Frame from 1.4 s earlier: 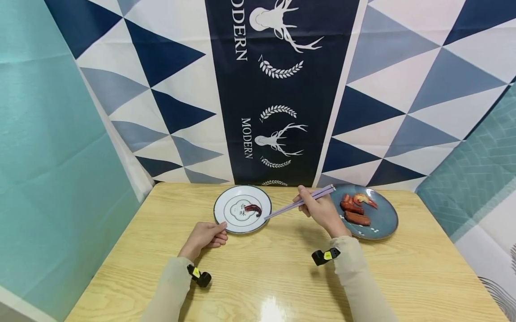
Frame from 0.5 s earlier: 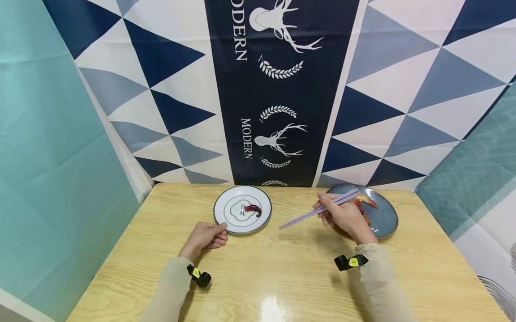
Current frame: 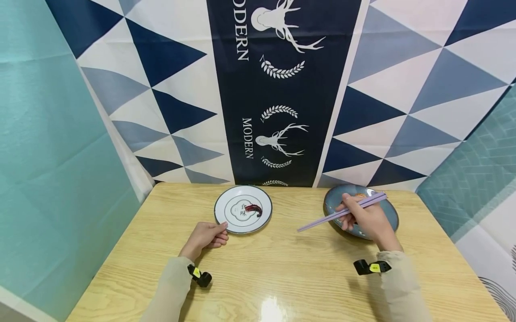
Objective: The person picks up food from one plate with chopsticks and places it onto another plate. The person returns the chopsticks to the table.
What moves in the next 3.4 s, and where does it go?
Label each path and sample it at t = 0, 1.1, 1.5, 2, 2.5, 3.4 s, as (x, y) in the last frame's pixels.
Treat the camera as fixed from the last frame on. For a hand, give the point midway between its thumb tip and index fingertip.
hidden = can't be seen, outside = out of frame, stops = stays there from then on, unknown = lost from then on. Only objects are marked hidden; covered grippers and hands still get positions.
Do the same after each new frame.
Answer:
pair of purple chopsticks: (342, 213) (404, 217) (418, 218) (417, 214) (410, 217) (399, 213)
right hand: (349, 203) (407, 211) (419, 212) (417, 209) (409, 211) (399, 208)

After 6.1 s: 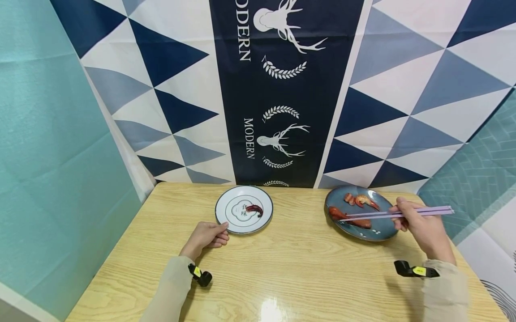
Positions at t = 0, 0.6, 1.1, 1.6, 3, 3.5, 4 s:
pair of purple chopsticks: (397, 215) (379, 212) (371, 210) (361, 210) (341, 208) stops
reddish-brown chicken drumstick: (337, 214) (322, 212) (316, 213) (308, 216) (292, 217) stops
right hand: (402, 207) (384, 204) (376, 203) (367, 203) (348, 201) stops

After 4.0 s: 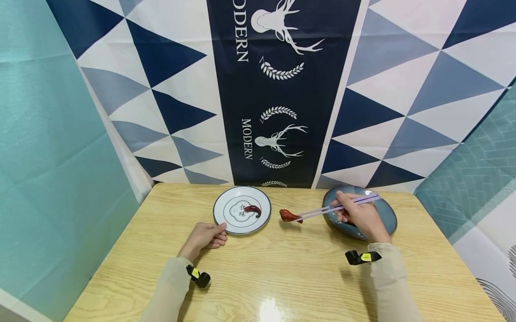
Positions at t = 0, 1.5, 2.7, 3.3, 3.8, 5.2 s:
pair of purple chopsticks: (336, 207) (326, 207) (317, 206) (306, 206) (301, 207) (292, 209)
reddish-brown chicken drumstick: (288, 216) (280, 218) (271, 218) (261, 217) (258, 219) (251, 216)
right hand: (344, 200) (331, 199) (321, 198) (311, 198) (307, 200) (295, 201)

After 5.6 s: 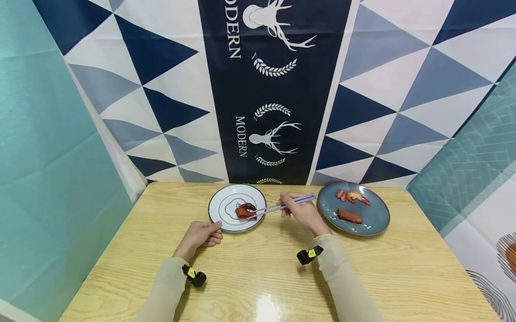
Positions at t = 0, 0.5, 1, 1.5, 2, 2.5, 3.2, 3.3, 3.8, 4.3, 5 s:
pair of purple chopsticks: (282, 207) (278, 207) (278, 207) (297, 198) (298, 202) (305, 203) (314, 207) (315, 208) (333, 210) (361, 208) (402, 213)
right hand: (288, 199) (284, 201) (284, 201) (305, 190) (309, 194) (316, 195) (322, 198) (323, 200) (342, 201) (369, 200) (408, 207)

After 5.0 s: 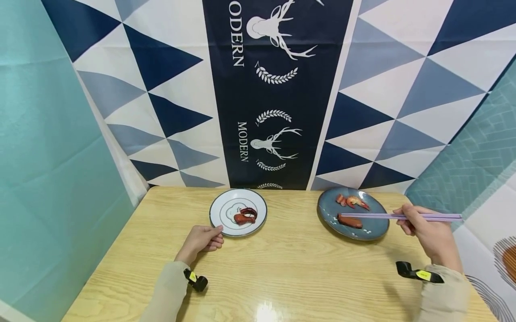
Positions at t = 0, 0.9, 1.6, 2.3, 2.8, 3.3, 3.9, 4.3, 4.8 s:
pair of purple chopsticks: (401, 216) (413, 223) (406, 225) (404, 225) (402, 225) (402, 225) (400, 223) stops
right hand: (406, 211) (412, 215) (405, 219) (403, 220) stops

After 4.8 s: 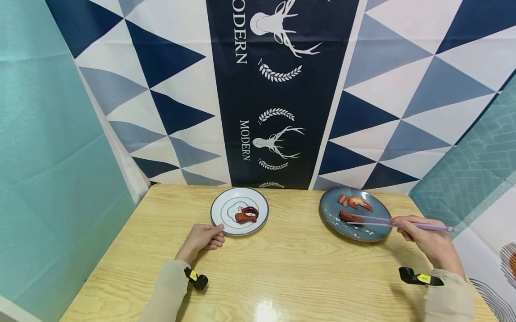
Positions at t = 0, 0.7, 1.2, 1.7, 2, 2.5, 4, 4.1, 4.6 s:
pair of purple chopsticks: (401, 224) (402, 223) (401, 223) (398, 221) (397, 220) (393, 219) (395, 216) (394, 216) (388, 213)
right hand: (403, 222) (402, 218) (402, 219) (399, 219) (398, 220) (395, 219) (399, 207) (399, 207) (394, 205)

